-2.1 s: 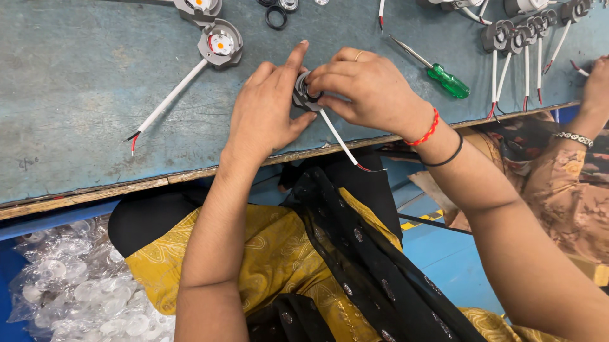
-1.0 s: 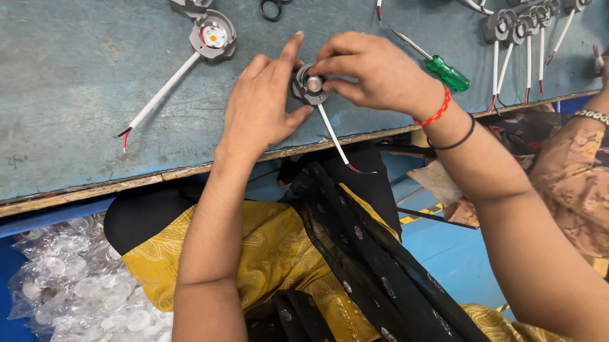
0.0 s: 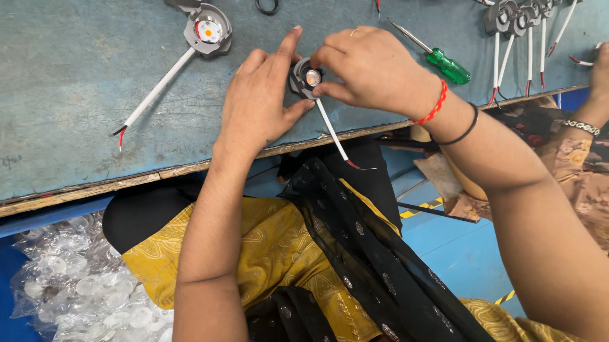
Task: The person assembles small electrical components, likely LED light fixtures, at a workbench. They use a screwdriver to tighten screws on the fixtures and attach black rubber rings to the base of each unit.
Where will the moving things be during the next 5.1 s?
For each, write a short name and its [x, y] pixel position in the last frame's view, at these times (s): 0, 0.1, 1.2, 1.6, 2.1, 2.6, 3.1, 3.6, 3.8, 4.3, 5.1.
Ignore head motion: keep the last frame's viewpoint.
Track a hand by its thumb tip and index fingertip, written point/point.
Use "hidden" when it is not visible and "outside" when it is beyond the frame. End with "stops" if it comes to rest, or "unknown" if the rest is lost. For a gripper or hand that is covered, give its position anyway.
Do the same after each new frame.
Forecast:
black rubber ring: [313, 78] [312, 78] [312, 78] [312, 77] [310, 72] [309, 68] stops
right hand: [321, 94]/[320, 67] [319, 94]/[324, 67] [328, 88]/[321, 74] [326, 86]/[319, 70] [316, 90]/[319, 63] [321, 81]/[309, 58] [315, 78]/[312, 62] [319, 83]/[308, 59] [318, 78]/[316, 56] [313, 84]/[314, 72] [317, 78]/[324, 70]

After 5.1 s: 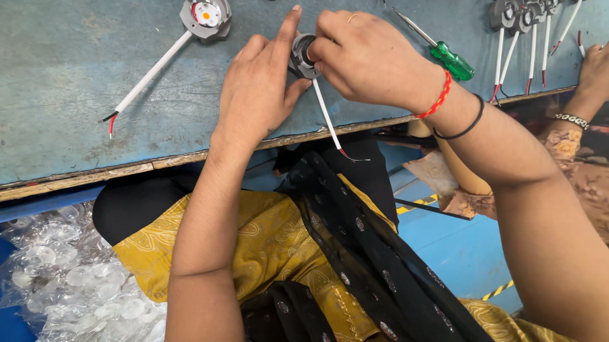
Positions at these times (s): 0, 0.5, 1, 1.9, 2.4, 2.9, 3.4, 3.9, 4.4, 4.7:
left hand: [307, 86]/[294, 6] [307, 86]/[293, 6] [306, 84]/[293, 7] [306, 83]/[293, 8] [307, 82]/[295, 12] [307, 82]/[295, 15] [307, 81]/[295, 20] [305, 82]/[293, 12] stops
right hand: [319, 66]/[327, 58] [320, 69]/[322, 59] [326, 69]/[314, 52] [317, 63]/[325, 43] [329, 69]/[314, 48] [326, 67]/[320, 43] [322, 66]/[317, 47] [324, 68]/[322, 58] [321, 67]/[323, 61] [324, 63]/[321, 50]

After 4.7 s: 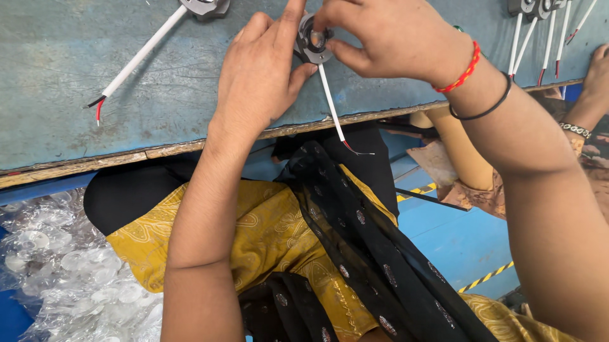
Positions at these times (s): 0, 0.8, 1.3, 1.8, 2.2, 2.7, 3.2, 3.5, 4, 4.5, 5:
black rubber ring: [317, 39] [317, 40] [318, 39] [320, 38] [320, 36] [317, 37] [317, 36] [323, 35] [381, 77] [362, 93] [336, 60]
green-handled screwdriver: [457, 29] [457, 29] [457, 29] [457, 29] [457, 29] [457, 29] [457, 29] [457, 29] [457, 29] [457, 29] [443, 52]
left hand: [310, 67]/outside [311, 68]/outside [311, 67]/outside [312, 67]/outside [313, 66]/outside [312, 67]/[304, 9] [312, 67]/[303, 9] [313, 68]/[304, 4] [334, 96]/[336, 25] [346, 105]/[356, 87] [326, 70]/[326, 66]
right hand: [332, 46]/[329, 32] [325, 55]/[317, 34] [321, 55]/[319, 32] [332, 46]/[321, 26] [330, 49]/[323, 30] [329, 56]/[323, 25] [334, 50]/[331, 30] [333, 46]/[333, 38] [402, 87]/[393, 91] [378, 93]/[366, 104] [435, 72]/[454, 45]

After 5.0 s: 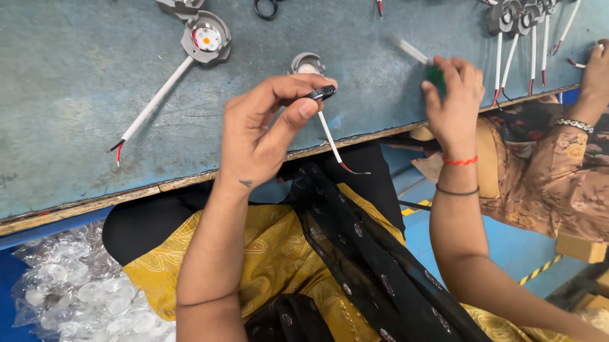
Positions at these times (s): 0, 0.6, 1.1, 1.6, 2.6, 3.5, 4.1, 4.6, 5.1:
black rubber ring: [321, 93] [317, 124] [308, 78] [273, 84] [280, 75] [283, 82] stops
green-handled screwdriver: [429, 66] [417, 109] [397, 124] [350, 162] [332, 90] [344, 133] stops
left hand: [312, 102]/[312, 98] [334, 148]/[320, 130] [313, 96]/[304, 83] [277, 88]/[269, 79] [286, 86]/[279, 76] [289, 92]/[285, 79] stops
right hand: [426, 83]/[440, 57] [412, 130]/[413, 107] [389, 143]/[387, 112] [347, 179]/[337, 150] [337, 111]/[333, 78] [341, 153]/[338, 127] stops

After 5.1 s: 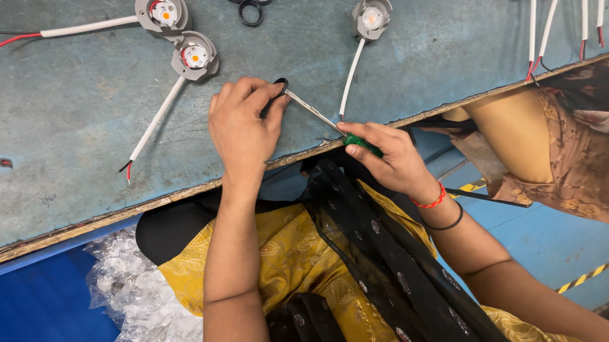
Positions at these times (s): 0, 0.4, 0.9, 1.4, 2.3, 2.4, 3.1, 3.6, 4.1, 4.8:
green-handled screwdriver: [344, 134] [343, 134] [343, 132] [342, 133] [343, 136] [343, 137] [331, 146] [316, 122] [338, 145] [337, 149]
left hand: [287, 97]/[280, 88] [285, 100]/[277, 91] [284, 99]/[276, 91] [282, 100]/[276, 91] [288, 104]/[276, 95] stops
right hand: [348, 150]/[341, 126] [348, 149]/[338, 126] [350, 146]/[338, 123] [349, 147]/[338, 123] [351, 149]/[340, 126] [349, 152]/[338, 128] [338, 160]/[328, 134] [326, 141]/[315, 112] [344, 162]/[333, 133] [344, 163]/[332, 136]

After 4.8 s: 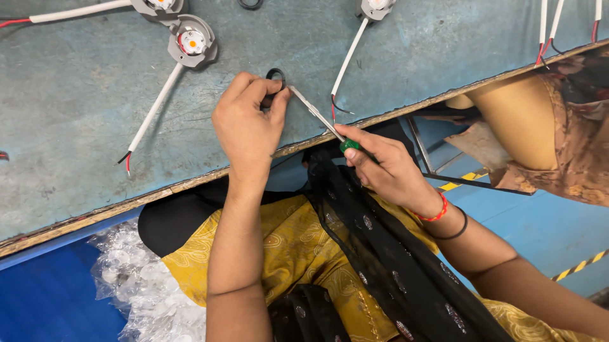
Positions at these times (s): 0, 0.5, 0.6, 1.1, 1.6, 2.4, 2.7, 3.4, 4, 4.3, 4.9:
black rubber ring: [275, 80] [275, 80] [276, 80] [277, 80] [276, 81] [279, 76] [283, 71] [282, 71] [289, 78] stops
green-handled screwdriver: [341, 140] [340, 137] [342, 136] [344, 135] [343, 136] [352, 119] [373, 110] [352, 98] [361, 124] [358, 126] [355, 129]
left hand: [288, 89]/[277, 88] [287, 90]/[277, 89] [286, 92]/[277, 90] [290, 90]/[278, 88] [287, 91]/[278, 89] [291, 83]/[278, 82] [280, 77]/[278, 61] [281, 66]/[289, 43] [279, 70]/[295, 49] [281, 72]/[298, 55] [276, 70]/[297, 45]
right hand: [347, 154]/[335, 127] [346, 152]/[334, 123] [345, 149]/[335, 122] [350, 151]/[339, 122] [347, 152]/[337, 123] [355, 140]/[348, 113] [374, 133]/[370, 105] [359, 115]/[351, 90] [364, 142]/[360, 115] [360, 144]/[358, 117] [358, 144]/[352, 119]

